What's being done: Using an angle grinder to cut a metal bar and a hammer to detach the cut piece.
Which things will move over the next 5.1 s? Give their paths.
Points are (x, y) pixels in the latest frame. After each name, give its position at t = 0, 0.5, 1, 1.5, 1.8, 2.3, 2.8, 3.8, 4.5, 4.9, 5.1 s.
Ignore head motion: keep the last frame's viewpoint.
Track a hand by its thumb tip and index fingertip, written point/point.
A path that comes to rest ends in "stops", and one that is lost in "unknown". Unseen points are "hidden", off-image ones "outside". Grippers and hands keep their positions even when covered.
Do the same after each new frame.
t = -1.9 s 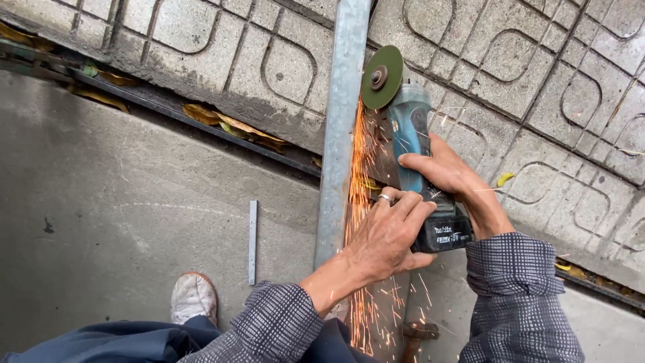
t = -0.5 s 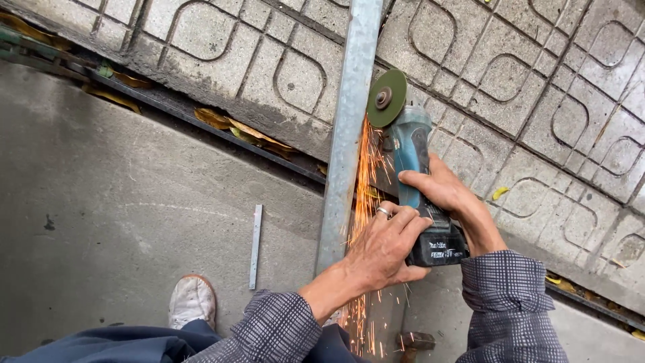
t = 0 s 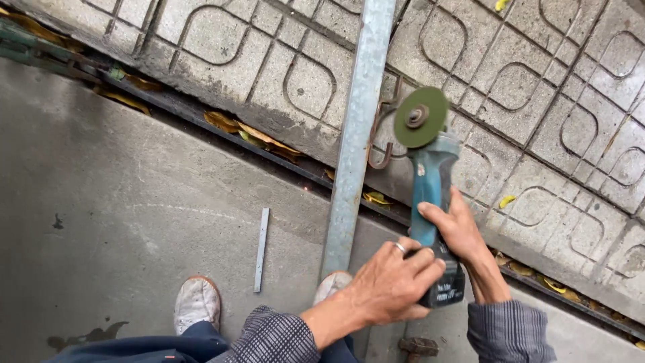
teal cordless angle grinder: (431, 192) (535, 332) outside outside outside outside outside (408, 256) (409, 250) stops
long galvanized metal bar with rusty hook: (352, 161) (346, 191) (369, 209) (379, 214) (413, 237) (421, 233) (418, 220) stops
left hand: (420, 310)/(434, 260) (348, 245)/(344, 224) (373, 273)/(332, 249) (383, 292)/(360, 260) (417, 300)/(412, 282) (403, 284)/(401, 269) (501, 350)/(519, 331) (390, 334)/(379, 278) (390, 327)/(382, 278) (394, 326)/(383, 277) (396, 322)/(383, 276)
right hand: (422, 207)/(430, 183) (501, 349)/(495, 319) outside outside outside outside outside (411, 251)/(424, 244) (411, 249)/(429, 244) (411, 245)/(428, 246) (413, 244)/(427, 249)

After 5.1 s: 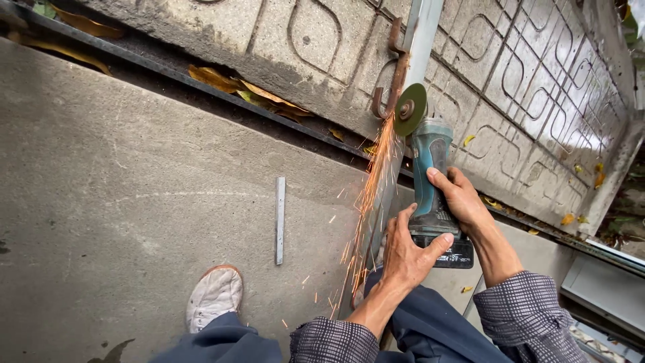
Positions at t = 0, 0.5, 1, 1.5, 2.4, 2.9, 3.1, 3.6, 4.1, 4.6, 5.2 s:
teal cordless angle grinder: (431, 173) (438, 168) (441, 166) (441, 164) (444, 161) (446, 161) (445, 161) (446, 158) (445, 150) stops
left hand: (450, 241)/(411, 205) (456, 227)/(419, 199) (458, 225)/(420, 199) (459, 223)/(421, 197) (463, 221)/(424, 195) (463, 223)/(424, 195) (466, 221)/(426, 194) (467, 218)/(428, 191) (470, 210)/(429, 183) (461, 205)/(426, 177) (456, 207)/(423, 179)
right hand: (432, 171)/(431, 176) (439, 160)/(443, 173) (440, 160)/(444, 171) (439, 158)/(442, 166) (442, 157)/(445, 167) (444, 157)/(449, 169) (444, 155)/(447, 164) (444, 153)/(447, 160) (445, 145)/(449, 152) (442, 139)/(454, 152) (440, 143)/(444, 147)

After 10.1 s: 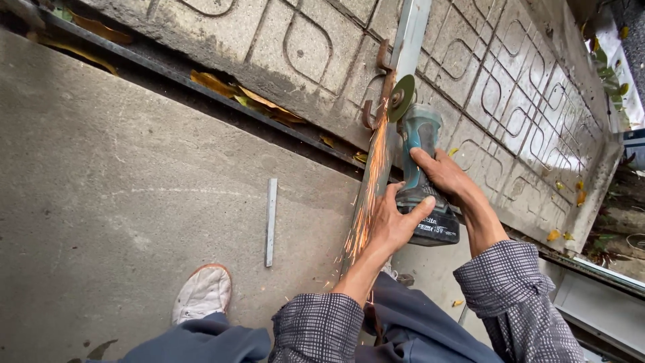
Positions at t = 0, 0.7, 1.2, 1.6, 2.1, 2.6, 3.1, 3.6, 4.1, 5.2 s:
teal cordless angle grinder: (420, 157) (419, 158) (418, 155) (419, 152) (421, 151) (422, 148) stops
left hand: (432, 204)/(400, 184) (433, 205)/(402, 187) (436, 203)/(401, 183) (438, 201)/(403, 180) (440, 199)/(406, 178) (440, 196)/(405, 176) (442, 193)/(406, 173) (443, 188)/(405, 168) (445, 188)/(406, 169) (447, 191)/(409, 172)
right hand: (413, 151)/(415, 157) (414, 153)/(417, 156) (414, 148)/(420, 154) (415, 145)/(424, 152) (418, 143)/(421, 152) (419, 140)/(421, 148) (419, 138)/(420, 146) stops

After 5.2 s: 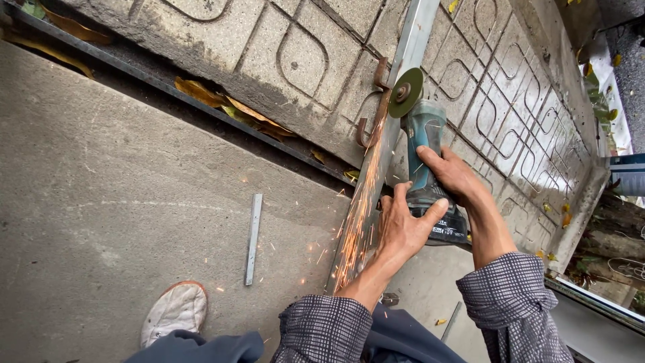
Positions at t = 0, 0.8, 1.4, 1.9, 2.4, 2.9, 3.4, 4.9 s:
teal cordless angle grinder: (425, 156) (425, 150) (425, 152) (426, 151) (427, 150) (428, 151) (429, 154) (449, 181)
left hand: (447, 207)/(409, 185) (448, 202)/(408, 179) (447, 203)/(408, 182) (449, 203)/(408, 180) (450, 204)/(409, 181) (451, 206)/(409, 182) (450, 205)/(410, 181) (435, 254)/(413, 205)
right hand: (422, 149)/(419, 155) (421, 145)/(417, 153) (421, 146)/(417, 154) (421, 147)/(420, 152) (422, 147)/(421, 153) (422, 148)/(421, 154) (422, 148)/(419, 153) (448, 206)/(434, 188)

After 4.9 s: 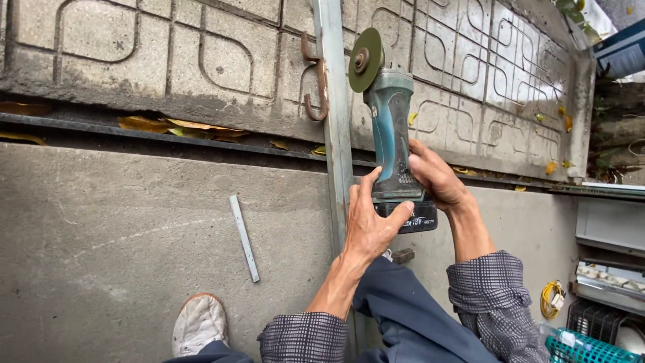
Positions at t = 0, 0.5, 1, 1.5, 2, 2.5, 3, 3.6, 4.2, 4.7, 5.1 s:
teal cordless angle grinder: (391, 136) (402, 187) (491, 211) (496, 245) (470, 246) (461, 256) (459, 270) stops
long galvanized metal bar with rusty hook: (339, 149) (339, 149) (339, 149) (339, 149) (339, 149) (339, 149) (316, 157) (307, 145) (296, 152) (302, 148) (297, 134)
wooden-handled hammer: (403, 257) (403, 257) (403, 257) (403, 257) (403, 257) (403, 257) (403, 257) (403, 257) (356, 307) (369, 166) (358, 147)
left hand: (410, 208)/(378, 169) (409, 279)/(383, 218) (418, 294)/(423, 239) (352, 241)/(347, 214) (317, 222)/(308, 201) (313, 220)/(302, 198) (310, 220)/(281, 198) (311, 226)/(277, 181) (304, 222)/(283, 178) (310, 224)/(288, 180) (307, 206)/(306, 170)
right hand: (415, 156)/(400, 143) (423, 228)/(418, 189) (444, 219)/(452, 203) (448, 239)/(470, 236) (443, 242)/(464, 249) (438, 264)/(457, 269) (291, 321)/(320, 291) (288, 314)/(307, 281) (347, 313)/(361, 307) (376, 183)/(374, 181) (362, 145)/(357, 156)

